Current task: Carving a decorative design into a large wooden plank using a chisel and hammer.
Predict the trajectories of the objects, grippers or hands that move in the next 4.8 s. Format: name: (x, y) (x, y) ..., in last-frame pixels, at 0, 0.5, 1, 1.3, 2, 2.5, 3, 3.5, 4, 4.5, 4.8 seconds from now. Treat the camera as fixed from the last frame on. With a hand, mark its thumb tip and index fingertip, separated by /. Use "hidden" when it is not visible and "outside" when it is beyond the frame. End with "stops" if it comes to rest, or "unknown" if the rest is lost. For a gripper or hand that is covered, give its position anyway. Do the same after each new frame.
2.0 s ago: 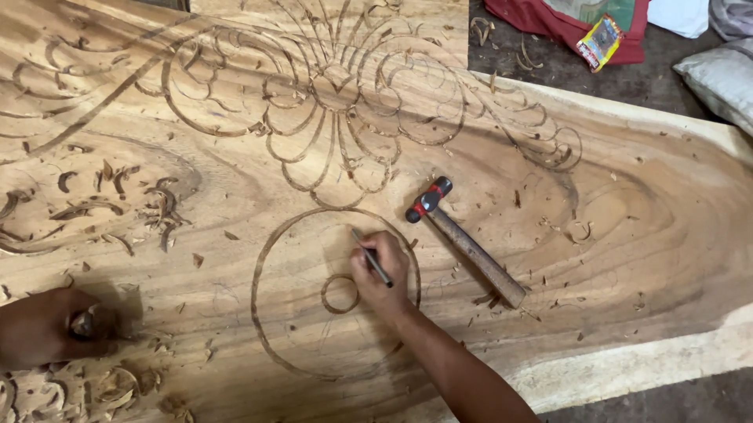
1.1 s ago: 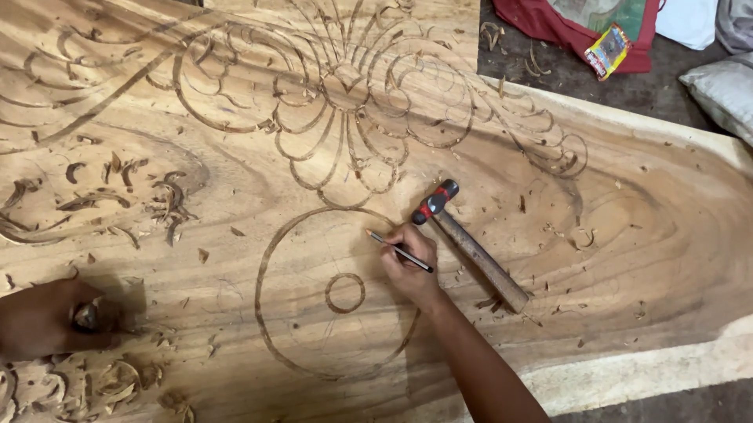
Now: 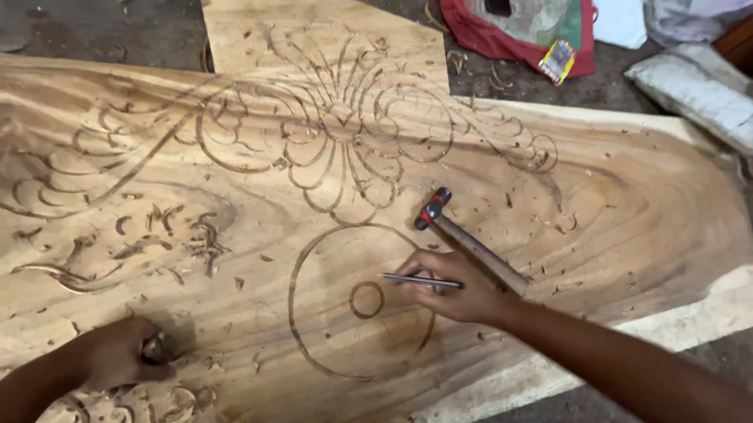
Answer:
black and white pen: (422, 281) (351, 279) (356, 284) (355, 284) (357, 277) (360, 275) (359, 276) (365, 275) (345, 303) (348, 297) (344, 304)
left hand: (169, 374)/(147, 370) (169, 369)/(152, 368) (168, 367)/(158, 366) (172, 367)/(165, 367) (167, 368)/(152, 369) (169, 369)/(159, 361) (166, 371)/(148, 368) (165, 368)/(155, 360) (163, 365)/(149, 367) stops
right hand: (406, 290)/(401, 277) (344, 277)/(345, 273) (345, 286)/(349, 281) (347, 285)/(348, 279) (346, 275)/(351, 270) (349, 274)/(351, 269) (349, 269)/(354, 265) (352, 269)/(356, 267) (333, 306)/(339, 301) (339, 299)/(341, 291) (331, 305)/(337, 301)

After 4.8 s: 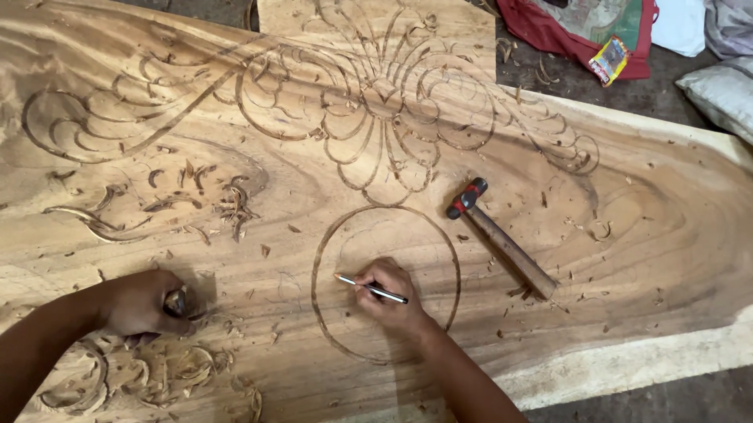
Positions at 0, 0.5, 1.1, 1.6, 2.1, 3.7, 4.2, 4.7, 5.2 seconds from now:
red and black ball-peen hammer with wooden handle: (500, 236) (500, 236) (500, 236) (500, 236) (500, 236) (500, 236) (463, 223) (450, 223) (456, 226)
carving chisel with wooden handle: (178, 303) (175, 304) (172, 305) (171, 306) (172, 305) (167, 298) (146, 325) (303, 254) (399, 222)
left hand: (190, 331)/(177, 332) (188, 332)/(171, 332) (184, 334)/(167, 333) (184, 332)/(172, 332) (185, 332)/(168, 332) (184, 322)/(169, 317) (140, 345)/(135, 325) (345, 280)/(316, 272) (438, 229)/(407, 239)
right hand: (359, 289)/(365, 285) (356, 302)/(363, 297) (366, 309)/(369, 303) (357, 303)/(361, 299) (357, 287)/(360, 282) outside (471, 257)/(480, 222) (452, 245)/(465, 229) (456, 244)/(469, 232)

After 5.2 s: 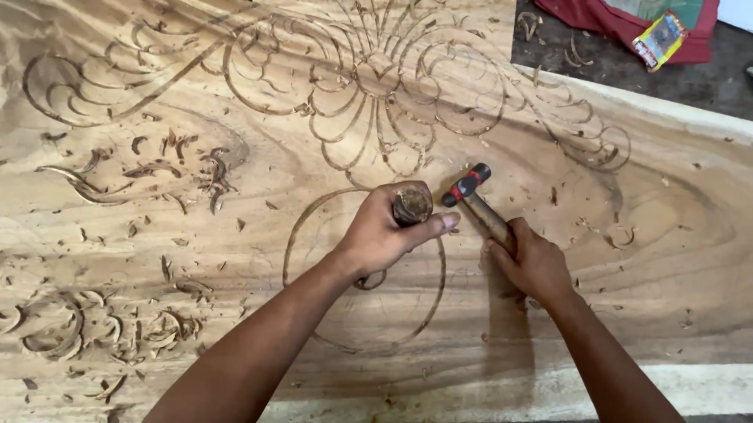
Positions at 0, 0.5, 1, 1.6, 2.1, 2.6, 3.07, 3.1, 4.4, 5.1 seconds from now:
red and black ball-peen hammer with wooden handle: (493, 222) (495, 222) (549, 236) (496, 235) (486, 228) (475, 229) (479, 230) (489, 229) (497, 215) (541, 210)
carving chisel with wooden handle: (408, 210) (420, 219) (410, 220) (430, 229) (424, 227) (416, 219) (420, 220) (421, 220) (419, 219) (409, 224)
left hand: (452, 223)/(415, 231) (462, 231)/(427, 241) (444, 221)/(427, 234) (454, 243)/(440, 241) (443, 244)/(440, 237) (439, 237)/(437, 229) (434, 239)/(436, 230) (432, 239)/(434, 231) (434, 230)/(429, 228) (424, 235)/(420, 233)
right hand: (491, 242)/(510, 229) (492, 242)/(512, 230) (520, 272)/(526, 263) (509, 255)/(507, 236) (504, 245)/(495, 232) (499, 245)/(493, 234) (506, 239)/(501, 239) (511, 241)/(508, 230) (484, 248)/(485, 235) (522, 227)/(526, 212)

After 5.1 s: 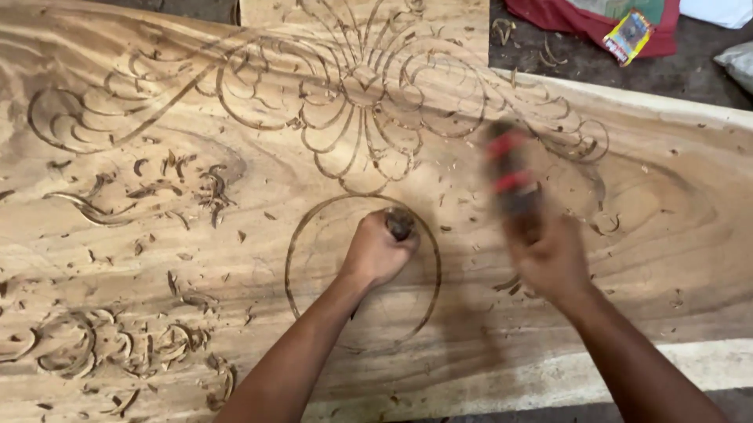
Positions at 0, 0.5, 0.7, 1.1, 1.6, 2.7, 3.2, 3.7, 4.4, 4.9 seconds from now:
red and black ball-peen hammer with wooden handle: (521, 206) (549, 197) (442, 243) (449, 251) (476, 234) (559, 155) (569, 120) (589, 75) (390, 208) (387, 212)
carving chisel with wooden handle: (398, 227) (398, 230) (396, 238) (393, 253) (360, 236) (365, 239) (365, 242) (364, 244) (362, 254) (361, 261)
left hand: (412, 237)/(408, 235) (411, 239)/(407, 243) (412, 245)/(409, 242) (413, 265)/(411, 254) (381, 195)/(382, 203) (389, 199)/(380, 225) (380, 208)/(374, 229) (379, 200)/(373, 217) (365, 218)/(362, 222) (363, 216)/(363, 223)
right hand: (505, 223)/(508, 209) (494, 229)/(504, 211) (465, 269)/(456, 247) (467, 275)/(461, 249) (470, 249)/(488, 253) (506, 155)/(511, 163) (489, 170)/(473, 153) (510, 111)/(531, 114) (432, 214)/(434, 219) (438, 206)/(419, 198)

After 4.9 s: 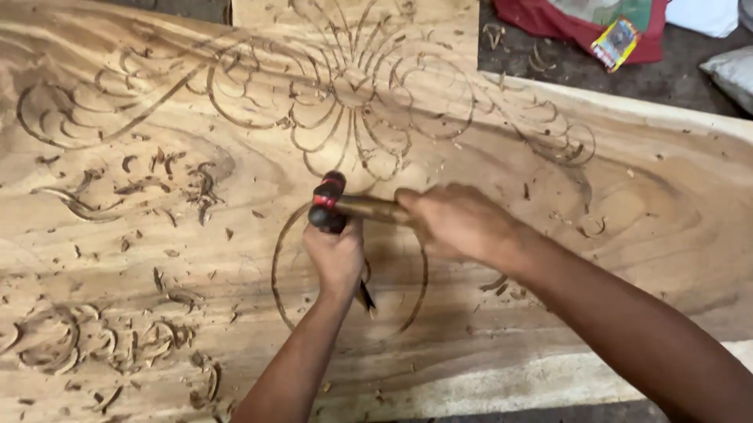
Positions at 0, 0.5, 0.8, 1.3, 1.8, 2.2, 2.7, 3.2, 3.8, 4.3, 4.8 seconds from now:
red and black ball-peen hammer with wooden handle: (374, 209) (377, 213) (536, 90) (469, 129) (386, 212) (417, 205) (441, 196) (466, 145) (420, 122) (445, 71) (385, 94)
carving chisel with wooden handle: (349, 258) (354, 269) (356, 260) (357, 259) (362, 268) (393, 332) (324, 249) (349, 241) (341, 241) (335, 252) (335, 250)
left hand: (352, 214)/(352, 221) (357, 220)/(356, 227) (366, 213)/(361, 237) (368, 217)/(363, 237) (370, 229)/(366, 238) (411, 284)/(398, 288) (319, 213)/(311, 222) (363, 206)/(359, 221) (335, 209)/(337, 219) (335, 206)/(330, 224) (332, 211)/(323, 223)
right hand: (425, 204)/(406, 195) (425, 200)/(405, 193) (423, 157)/(433, 154) (419, 187)/(431, 179) (446, 231)/(429, 225) (448, 227)/(438, 205) (439, 218)/(453, 215) (452, 175)/(456, 160) (391, 156)/(394, 130) (353, 153)/(367, 155) (322, 172)/(328, 174)

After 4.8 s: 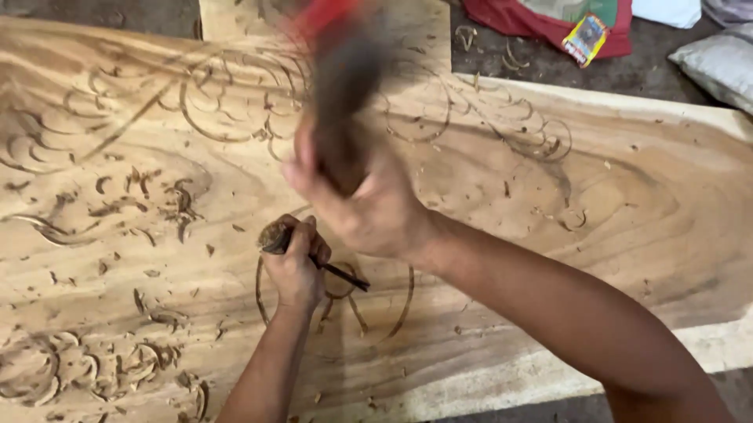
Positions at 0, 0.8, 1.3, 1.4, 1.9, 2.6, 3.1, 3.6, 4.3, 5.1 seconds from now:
red and black ball-peen hammer with wooden handle: (341, 100) (182, 176) (152, 170) (274, 120) (254, 138) (237, 225) (219, 229) (206, 231) (307, 250) (458, 265)
carving chisel with wooden handle: (312, 258) (312, 268) (314, 273) (315, 278) (311, 278) (311, 280) (317, 284) (324, 281) (331, 287) (351, 309)
left hand: (308, 220)/(299, 232) (304, 233)/(296, 244) (303, 243)/(299, 250) (302, 241)/(296, 248) (298, 244)/(290, 251) (299, 245)/(292, 255) (303, 251)/(298, 264) (310, 248)/(306, 261) (319, 264)/(313, 262) (363, 286)/(351, 300)
right hand: (283, 178)/(291, 180) (283, 147)/(287, 162) (255, 155)/(246, 159) (243, 185)/(277, 198) (258, 203)/(247, 161) (283, 175)/(283, 177) (292, 182)/(274, 178) (276, 175)/(266, 175) (355, 229)/(330, 217) (463, 293)/(472, 261)

